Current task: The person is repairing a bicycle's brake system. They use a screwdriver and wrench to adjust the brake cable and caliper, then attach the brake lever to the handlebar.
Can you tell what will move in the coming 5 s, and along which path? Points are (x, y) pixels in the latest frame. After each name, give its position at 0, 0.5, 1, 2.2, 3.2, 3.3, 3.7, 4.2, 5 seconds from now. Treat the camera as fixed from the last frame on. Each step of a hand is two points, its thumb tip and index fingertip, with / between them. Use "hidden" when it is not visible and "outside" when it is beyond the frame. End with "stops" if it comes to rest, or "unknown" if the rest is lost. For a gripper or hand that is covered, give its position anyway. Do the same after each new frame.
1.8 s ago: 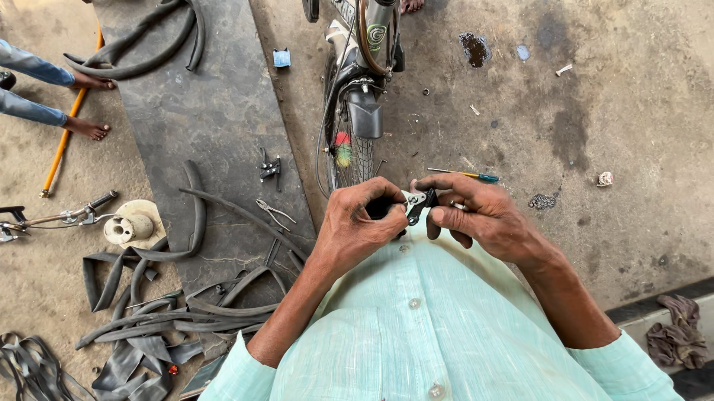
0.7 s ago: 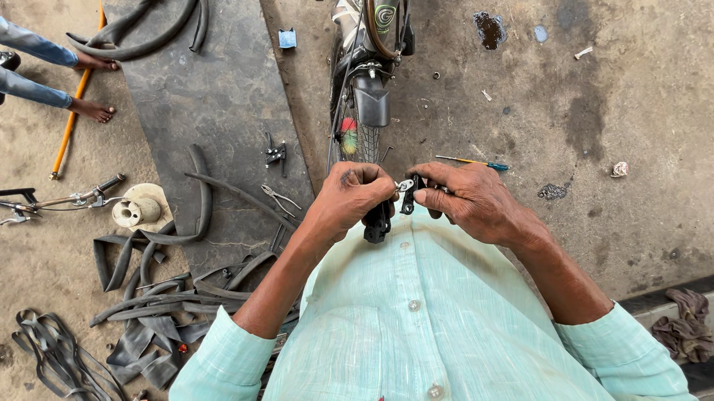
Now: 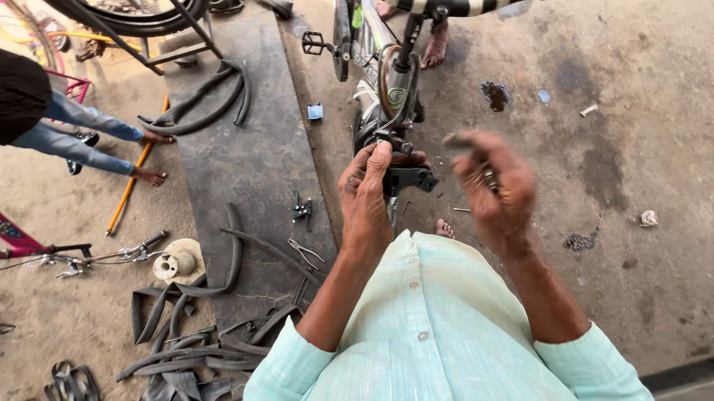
black brake lever blade with silver link: (379, 143) (369, 132) (371, 149) (343, 177) (336, 194) (335, 194) (327, 179) (315, 169) (343, 146)
black brake lever housing with silver adjuster: (409, 178) (415, 183) (426, 197) (399, 204) (379, 215) (379, 215) (372, 211) (365, 206) (401, 209)
black brake cable: (377, 216) (405, 230) (399, 235) (387, 237) (389, 237) (388, 237) (385, 236) (373, 235) (409, 237)
silver open-ended wrench: (490, 179) (470, 169) (465, 214) hidden hidden hidden hidden hidden (433, 227)
left hand: (385, 145)/(401, 145) (365, 155)/(385, 156) (388, 155)/(386, 157) (365, 176)/(353, 172) (357, 199)/(345, 182) (357, 200)/(346, 182) (350, 187)/(336, 168) (336, 170)/(325, 153) (368, 149)/(362, 133)
right hand: (453, 155)/(454, 134) (438, 174)/(431, 163) (444, 179)/(437, 177) (388, 201)/(388, 197) (386, 201)/(379, 199) (384, 200)/(377, 198) (379, 199)/(374, 192) (378, 192)/(371, 181) (422, 195)/(406, 180)

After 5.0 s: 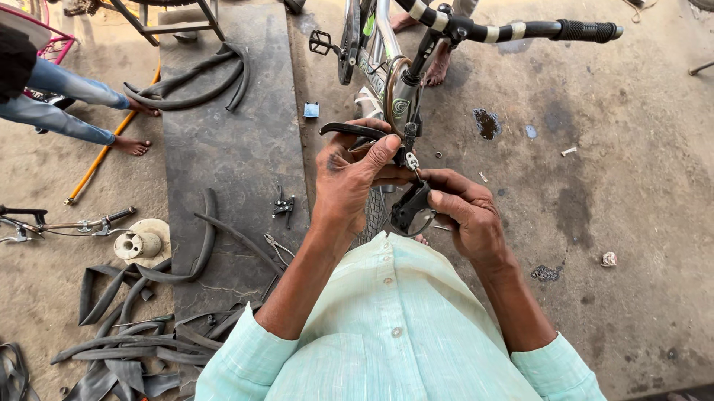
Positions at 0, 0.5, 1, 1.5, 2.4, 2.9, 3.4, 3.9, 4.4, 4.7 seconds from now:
black brake lever blade with silver link: (368, 133) (407, 119) (405, 133) (381, 153) (393, 183) (395, 200) (391, 187) (376, 136) stops
black brake lever housing with silver adjuster: (411, 205) (428, 189) (427, 202) (421, 213) (427, 228) (440, 233) (418, 225) (414, 173) (414, 169) (407, 169)
black brake cable: (415, 233) (418, 230) (412, 229) (389, 242) (386, 248) (412, 245) (413, 243) (415, 221) (419, 223) (416, 217)
silver open-ended wrench: (440, 226) (445, 225) (452, 225) (417, 240) (425, 248) (454, 241) (445, 232) hidden hidden hidden
left hand: (393, 139)/(387, 124) (433, 136)/(423, 114) (428, 151)/(419, 129) (401, 169)/(395, 150) (341, 195)/(341, 163) (399, 213)/(405, 203) (409, 199)/(404, 200) (396, 141)/(393, 148) (401, 145)/(400, 144) (397, 142)/(396, 142)
right hand: (434, 194)/(419, 178) (448, 176)/(443, 163) (453, 189)/(444, 184) (434, 189)/(427, 182) (435, 199)/(430, 194) (437, 205)/(430, 203) (428, 201)/(422, 202) (442, 193)/(427, 182) (444, 189)/(424, 194) (434, 194)/(422, 195)

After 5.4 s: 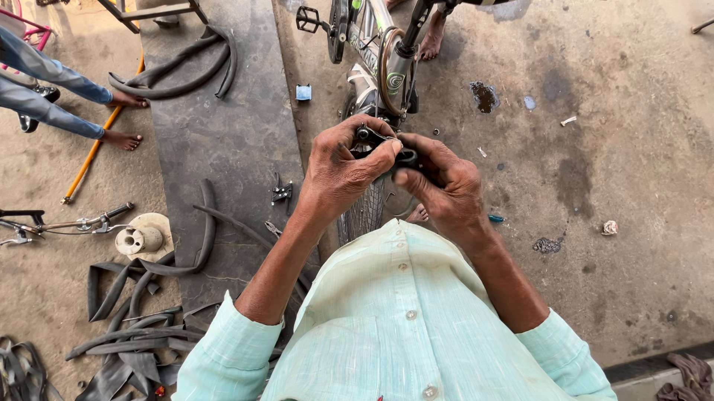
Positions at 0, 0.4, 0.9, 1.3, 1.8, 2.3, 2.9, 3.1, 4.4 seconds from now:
black brake lever blade with silver link: (366, 140) (368, 139) (364, 142) (374, 152) (375, 131) (353, 133) (340, 121) (333, 125) (352, 183)
black brake lever housing with silver adjuster: (404, 159) (394, 181) (391, 183) (390, 197) (381, 190) (379, 179) (373, 168) (378, 162) (395, 228)
black brake cable: (402, 214) (400, 225) (395, 225) (376, 226) (388, 224) (377, 219) (386, 210) (387, 211) hidden
silver open-ended wrench: hidden (422, 204) (420, 204) hidden hidden hidden hidden hidden (413, 236)
left hand: (391, 146)/(387, 136) (397, 154)/(390, 157) (383, 155)/(374, 167) (393, 166)/(365, 179) (394, 146)/(376, 162) (377, 138)/(366, 155) (363, 124)/(352, 145) (355, 129)/(351, 145) (375, 193)/(378, 187)
right hand: (402, 183)/(405, 145) (413, 175)/(399, 160) (404, 184)/(402, 166) (415, 195)/(404, 177) (396, 177)/(384, 163) (402, 171)/(397, 165) (397, 176)/(392, 155) (403, 173)/(400, 153) (403, 195)/(395, 198)

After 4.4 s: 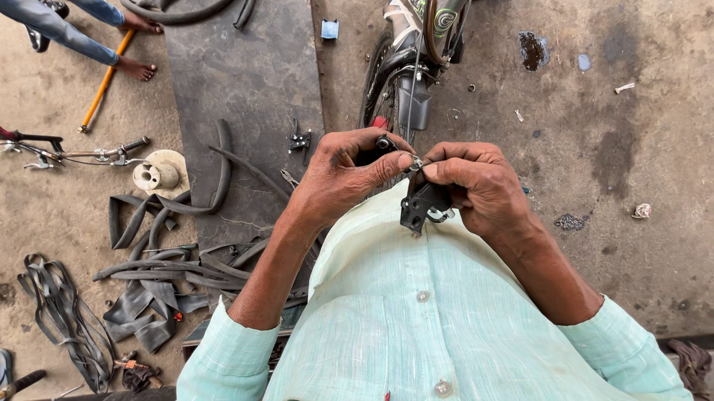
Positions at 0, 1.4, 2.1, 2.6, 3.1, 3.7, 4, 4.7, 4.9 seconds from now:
black brake lever blade with silver link: (382, 149) outside (480, 47) (478, 46) (452, 53) (436, 50) (446, 52) outside outside
black brake lever housing with silver adjuster: (423, 203) (536, 10) hidden hidden hidden (526, 21) (526, 20) (528, 18) (540, 24)
black brake cable: hidden (476, 134) (507, 141) (483, 137) (454, 125) (452, 117) (474, 127) (518, 109) (490, 134)
silver open-ended wrench: (442, 214) outside (657, 2) (668, 21) (620, 38) (611, 43) (596, 58) (536, 120) (498, 146)
left hand: (408, 163)/(409, 157) outside (505, 1)/(501, 43) (513, 4)/(517, 33) (491, 25)/(490, 44) (496, 17)/(484, 33) (499, 25)/(490, 29) outside outside
right hand: (435, 167)/(426, 169) (522, 2)/outside (540, 40)/(550, 27) (544, 44)/(555, 29) (512, 56)/(519, 38) (504, 53)/(514, 45) (502, 56)/(510, 46) (628, 98)/(630, 81) (554, 106)/(551, 91)

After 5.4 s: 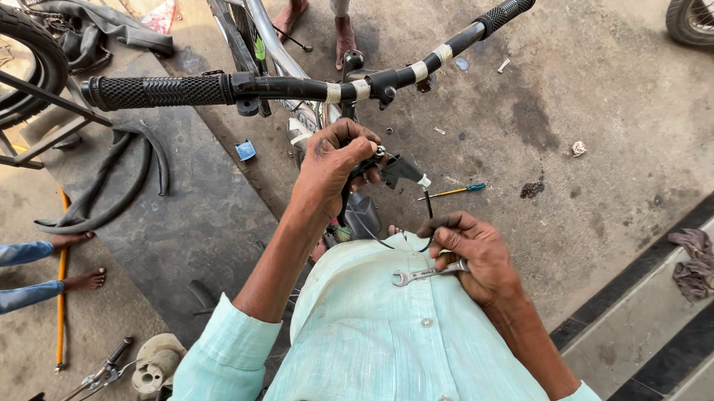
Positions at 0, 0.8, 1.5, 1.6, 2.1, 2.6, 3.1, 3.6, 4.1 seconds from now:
black brake lever blade with silver link: (357, 170) (358, 176) (369, 152) (385, 134) (429, 134) (389, 169) (383, 167) (380, 175) (383, 179)
black brake lever housing with silver adjuster: (402, 170) (406, 168) (420, 160) (422, 152) (442, 148) (412, 158) (408, 159) (405, 165) (409, 174)
black brake cable: (417, 250) (431, 238) (442, 237) (442, 237) (443, 248) (446, 236) (448, 231) (452, 232) (452, 236)
silver open-ended wrench: (435, 271) (487, 194) (473, 164) (472, 161) (483, 165) (485, 149) (478, 150) (458, 156) (441, 179)
left hand: (373, 143)/(372, 143) (376, 142)/(374, 131) (385, 147)/(373, 109) (388, 149)/(367, 107) (439, 183)/(445, 118) (410, 120)/(410, 153) (403, 101)/(399, 160) (407, 105)/(396, 166) (428, 123)/(395, 172)
right hand: (443, 233)/(436, 227) (478, 193)/(465, 181) (462, 167)/(455, 168) (463, 163)/(455, 165) (480, 163)/(468, 167) (458, 159)/(457, 145) (454, 163)/(452, 155) (444, 167)/(444, 173) (439, 192)/(436, 203)

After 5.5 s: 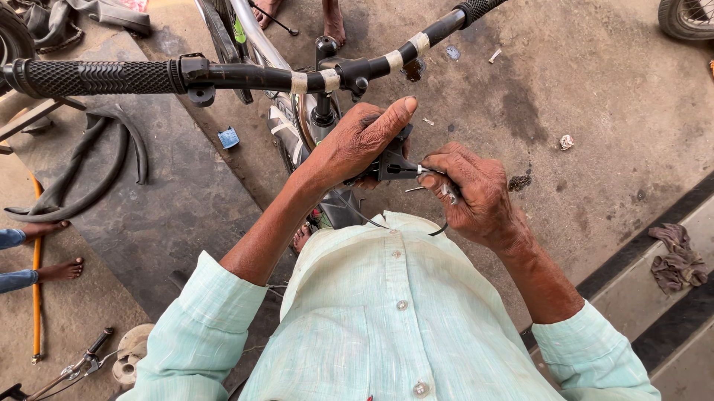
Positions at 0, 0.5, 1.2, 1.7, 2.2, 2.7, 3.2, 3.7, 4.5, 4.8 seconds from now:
black brake lever housing with silver adjuster: (395, 165) (397, 170) (397, 175) (391, 159) (389, 159) (388, 159) (370, 153) (373, 161) (369, 151) (374, 153)
black brake cable: (438, 232) (440, 232) (441, 231) (441, 233) (374, 223) (376, 221) (431, 230) stops
silver open-ended wrench: (450, 193) (457, 196) (453, 208) (450, 205) (437, 213) (420, 204) (419, 201) (429, 184) (429, 184) (440, 181)
left hand: (405, 102)/(397, 156) (408, 110)/(399, 166) (409, 119)/(403, 163) (414, 184)/(417, 140) (409, 181)/(409, 152) (401, 184)/(395, 152) (390, 171)/(387, 148) (392, 176)/(392, 158) (386, 161)/(387, 148) (391, 155)/(390, 144)
right hand: (421, 179)/(426, 167) (425, 180)/(430, 178) (419, 197)/(428, 174) (418, 198)/(421, 182) (421, 198)/(420, 188) (424, 201)/(418, 191) (406, 192)/(399, 180) (400, 198)/(404, 194) (403, 184)/(404, 177) (414, 184)/(414, 177)

